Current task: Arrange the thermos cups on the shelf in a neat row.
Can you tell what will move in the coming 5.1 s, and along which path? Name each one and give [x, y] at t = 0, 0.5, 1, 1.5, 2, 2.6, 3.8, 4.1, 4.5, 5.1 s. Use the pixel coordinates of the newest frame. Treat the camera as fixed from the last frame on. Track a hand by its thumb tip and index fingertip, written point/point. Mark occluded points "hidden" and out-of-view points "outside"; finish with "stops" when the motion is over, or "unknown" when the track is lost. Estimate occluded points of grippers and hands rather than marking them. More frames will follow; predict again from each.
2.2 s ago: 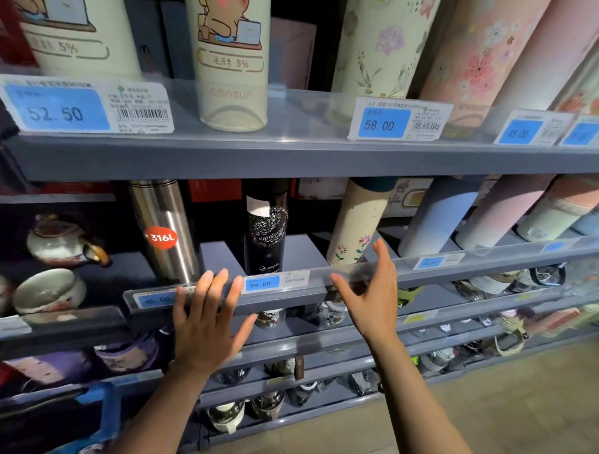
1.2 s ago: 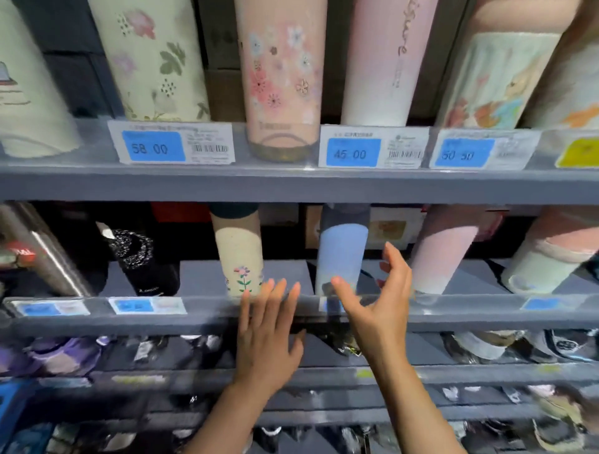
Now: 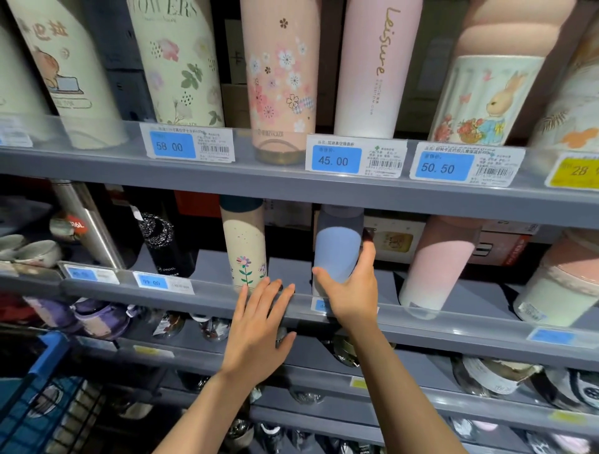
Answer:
left hand: [291, 335]/[289, 286] [292, 334]/[288, 285] [290, 335]/[288, 286] [290, 337]/[288, 288] [290, 336]/[287, 287] [290, 334]/[288, 288] [291, 334]/[290, 288] [289, 336]/[289, 288] [290, 334]/[289, 288] [329, 336]/[335, 299]
right hand: [315, 267]/[355, 242] [323, 272]/[367, 236] [319, 271]/[368, 239] [315, 271]/[369, 241] [315, 271]/[371, 240] [322, 277]/[368, 238] [313, 271]/[362, 236] [317, 274]/[366, 238] [314, 273]/[361, 238] [396, 294]/[443, 265]

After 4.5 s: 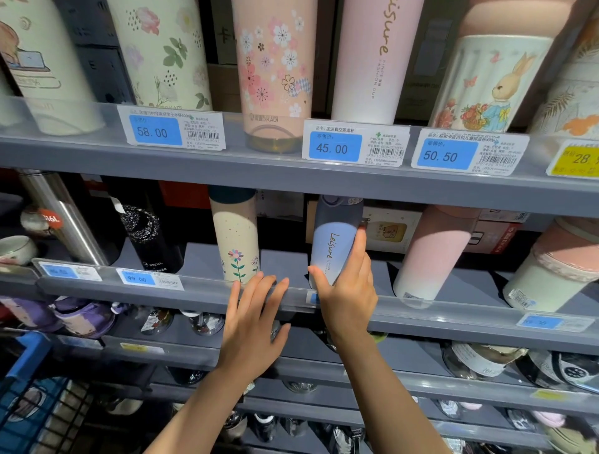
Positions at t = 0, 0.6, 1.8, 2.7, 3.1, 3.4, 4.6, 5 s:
left hand: [285, 328]/[283, 281] [326, 329]/[331, 292] [357, 333]/[370, 295] [357, 334]/[365, 292] [356, 334]/[363, 292] [356, 335]/[363, 292] [357, 332]/[364, 289] [404, 336]/[406, 298]
right hand: [309, 266]/[358, 229] [394, 286]/[441, 255] [404, 269]/[473, 239] [401, 264]/[467, 241] [399, 265]/[464, 242] [401, 266]/[462, 242] [421, 316]/[456, 295] [495, 304]/[534, 291]

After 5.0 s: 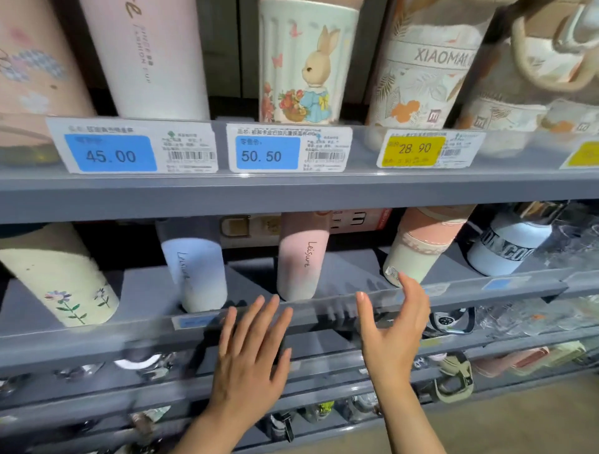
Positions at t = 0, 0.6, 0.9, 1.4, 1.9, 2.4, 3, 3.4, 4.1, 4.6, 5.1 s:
left hand: [287, 342]/[284, 302] [393, 312]/[385, 277] [395, 311]/[386, 277] [395, 314]/[390, 279] [388, 313]/[389, 278] [386, 311]/[388, 277] [384, 311]/[390, 277] [386, 311]/[390, 278] [388, 310]/[383, 278] [389, 309]/[383, 278] [393, 307]/[383, 277]
right hand: [364, 293]/[397, 272] [414, 257]/[454, 213] [402, 256]/[442, 220] [402, 260]/[449, 222] [402, 261]/[458, 221] [398, 263]/[459, 219] [396, 264]/[454, 225] [399, 267]/[457, 223] [491, 242]/[546, 222] [485, 241]/[549, 221] [508, 254]/[566, 234]

